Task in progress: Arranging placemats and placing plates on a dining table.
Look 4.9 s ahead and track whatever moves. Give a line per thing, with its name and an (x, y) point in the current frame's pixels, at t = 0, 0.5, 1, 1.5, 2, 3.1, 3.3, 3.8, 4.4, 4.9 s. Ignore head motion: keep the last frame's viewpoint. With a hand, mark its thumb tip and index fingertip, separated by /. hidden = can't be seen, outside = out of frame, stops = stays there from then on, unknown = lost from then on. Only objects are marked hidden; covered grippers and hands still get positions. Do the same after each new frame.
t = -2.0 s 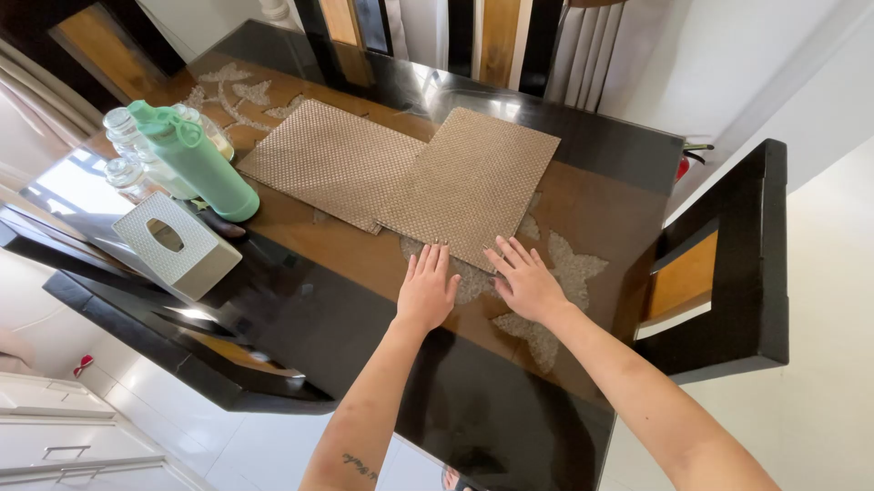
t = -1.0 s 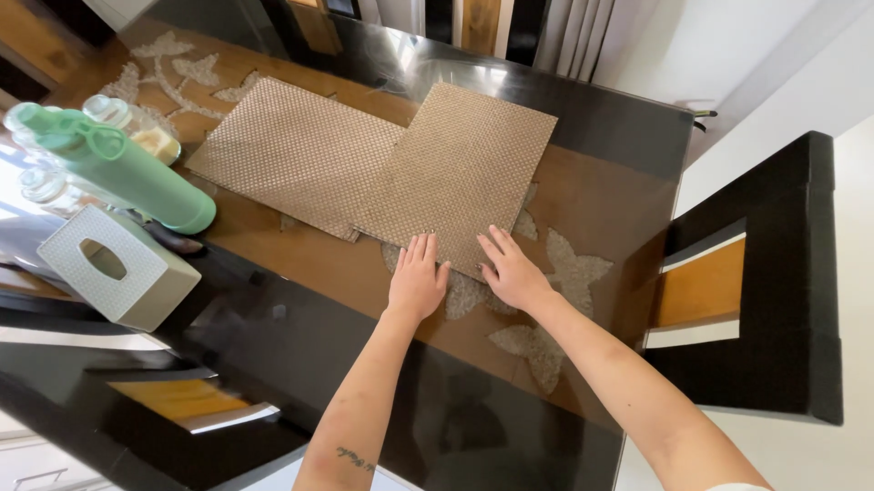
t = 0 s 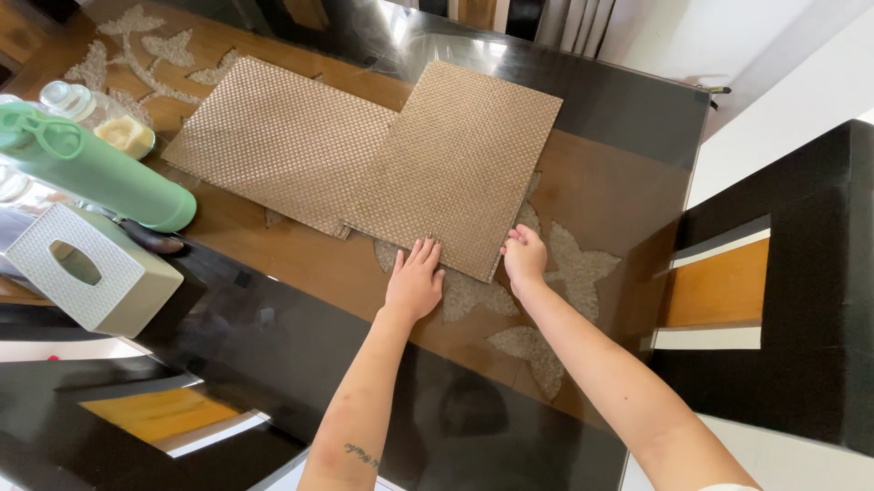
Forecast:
brown woven placemat: (455, 165) (455, 165) (460, 171) (469, 192) (478, 202) (546, 253) (570, 267) (582, 284) (583, 280) (587, 279)
left hand: (441, 273)/(437, 244) (447, 272)/(441, 250) (447, 268)/(437, 246) (415, 256)/(391, 234) (425, 267)/(379, 231) (465, 273)/(453, 250) (484, 279)/(471, 253) (495, 309)/(481, 267) (500, 315)/(487, 276) (456, 296)/(435, 268)
right hand: (511, 241)/(517, 224) (485, 239)/(494, 241) (510, 238)/(514, 232) (526, 248)/(543, 231) (544, 244)/(550, 222) (606, 299)/(610, 266) (624, 319)/(634, 285) (627, 334)/(646, 307) (601, 328)/(624, 301) (541, 299)/(554, 265)

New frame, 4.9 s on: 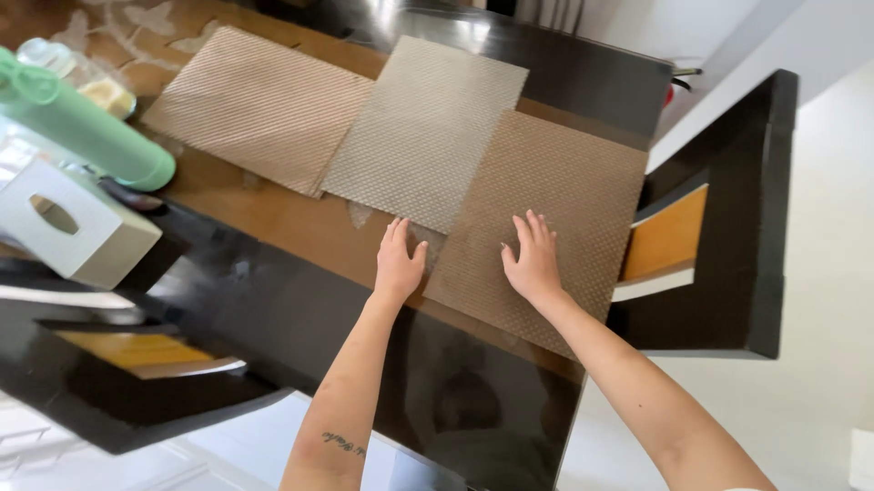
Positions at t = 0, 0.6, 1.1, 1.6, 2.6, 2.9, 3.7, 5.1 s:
silver-grey woven placemat: (426, 132) (426, 132) (426, 132) (426, 132) (426, 132) (437, 121) (434, 119) (380, 240)
left hand: (424, 245)/(405, 219) (363, 273)/(342, 248) (379, 260)/(354, 238) (399, 225)/(375, 212) (397, 208)/(381, 201) (393, 208)/(380, 198) (415, 207)/(409, 196) (341, 301)/(305, 291)
right hand: (505, 248)/(518, 217) (426, 274)/(432, 241) (425, 256)/(430, 224) (429, 230)/(432, 199) (446, 234)/(444, 206) (444, 233)/(442, 207) (453, 240)/(442, 217) (465, 224)/(440, 188)

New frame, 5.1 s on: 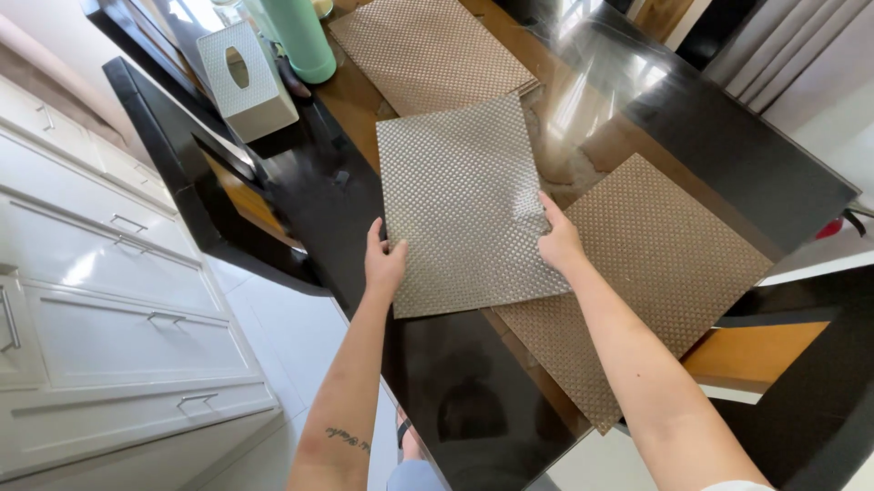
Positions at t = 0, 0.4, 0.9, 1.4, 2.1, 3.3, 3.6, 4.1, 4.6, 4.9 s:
silver-grey woven placemat: (464, 209) (421, 219) (381, 219) (376, 212) stops
left hand: (403, 243)/(379, 220) (373, 269)/(359, 245) (344, 282)/(321, 264) (364, 280)/(330, 268) (362, 280)/(332, 270) (464, 401)/(430, 372) (508, 444)/(472, 412) outside/(645, 478) outside/(839, 474) outside
right hand: (546, 237)/(541, 193) (508, 224)/(499, 202) (477, 223)/(465, 206) (454, 240)/(450, 215) (452, 239)/(453, 212) (522, 394)/(520, 352) (564, 447)/(553, 407) outside outside outside

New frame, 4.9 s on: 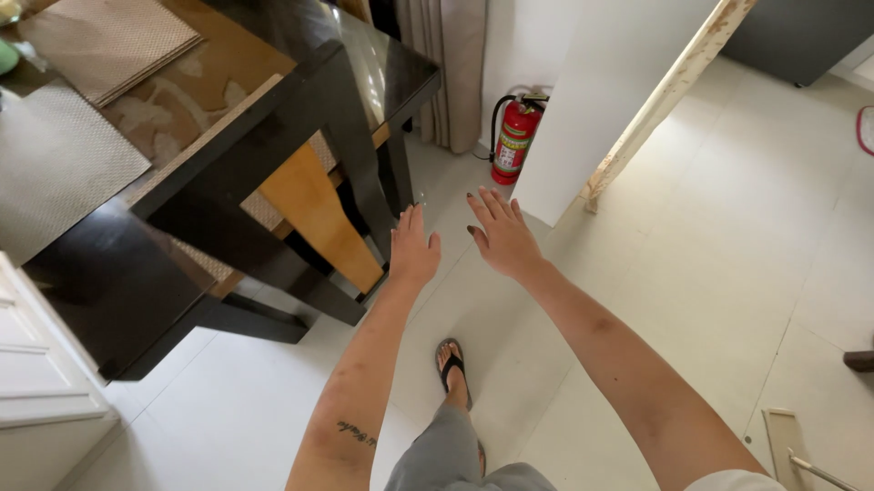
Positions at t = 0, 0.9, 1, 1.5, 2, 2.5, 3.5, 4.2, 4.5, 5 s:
left hand: (435, 234)/(417, 206) (417, 92)/(398, 69) (413, 81)/(392, 60) (393, 29)/(369, 14) (346, 12)/outside (307, 10)/(280, 2) outside (191, 34)/(180, 32) (186, 44)/(165, 38) (189, 48)/(168, 42)
right hand: (475, 229)/(472, 195) (457, 88)/(452, 60) (452, 75)/(447, 50) (428, 17)/outside outside outside outside (215, 19)/(203, 15) (199, 31)/(184, 24) (194, 36)/(183, 30)

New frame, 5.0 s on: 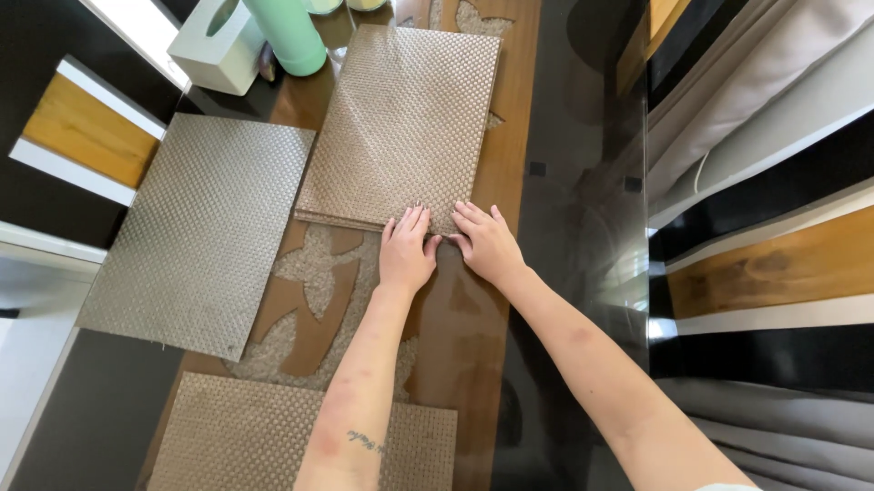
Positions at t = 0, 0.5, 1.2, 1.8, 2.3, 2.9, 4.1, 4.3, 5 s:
tan woven placemat: (403, 125) (410, 147) (428, 193) (453, 222) (500, 243) (568, 266) (565, 306) stops
left hand: (436, 238)/(426, 211) (444, 264)/(443, 251) (402, 284)/(344, 262) (389, 277)/(371, 273) (429, 299)/(415, 286) (489, 313)/(469, 288) (463, 348)/(454, 324) (457, 348)/(453, 322) (448, 346)/(447, 318)
right hand: (453, 237)/(454, 214) (479, 267)/(484, 264) (514, 284)/(519, 262) (535, 267)/(554, 263) (572, 297)/(599, 281) (638, 334)/(661, 308) (647, 371)/(656, 341) (643, 372)/(662, 344) (632, 366)/(647, 337)

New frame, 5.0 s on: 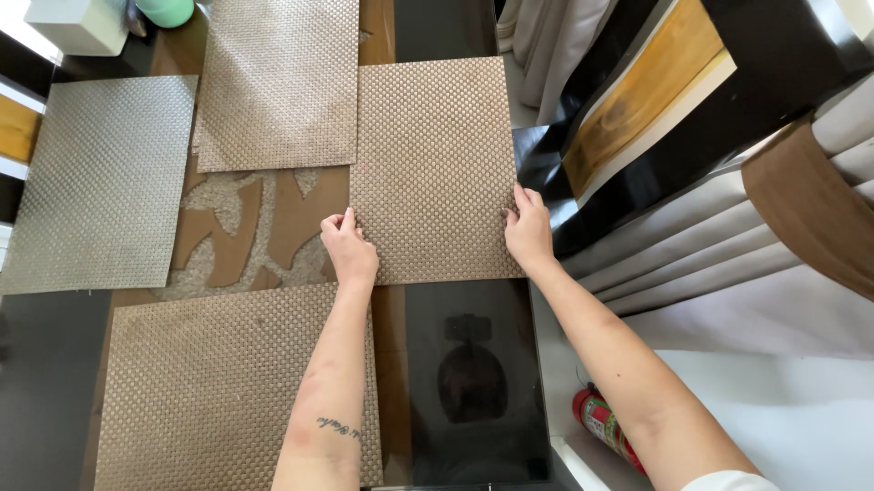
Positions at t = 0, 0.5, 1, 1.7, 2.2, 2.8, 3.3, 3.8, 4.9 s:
left hand: (356, 234)/(350, 210) (357, 232)/(351, 212) (361, 234)/(350, 214) (376, 303)/(354, 283) (371, 320)/(358, 294) (365, 314)/(354, 288) (370, 312)/(355, 289) (435, 293)/(420, 270) outside/(483, 459)
right hand: (509, 211)/(517, 184) (494, 216)/(498, 187) (470, 224)/(482, 192) (440, 305)/(435, 266) (443, 319)/(440, 277) (446, 314)/(439, 271) (449, 318)/(442, 273) (474, 307)/(465, 269) outside

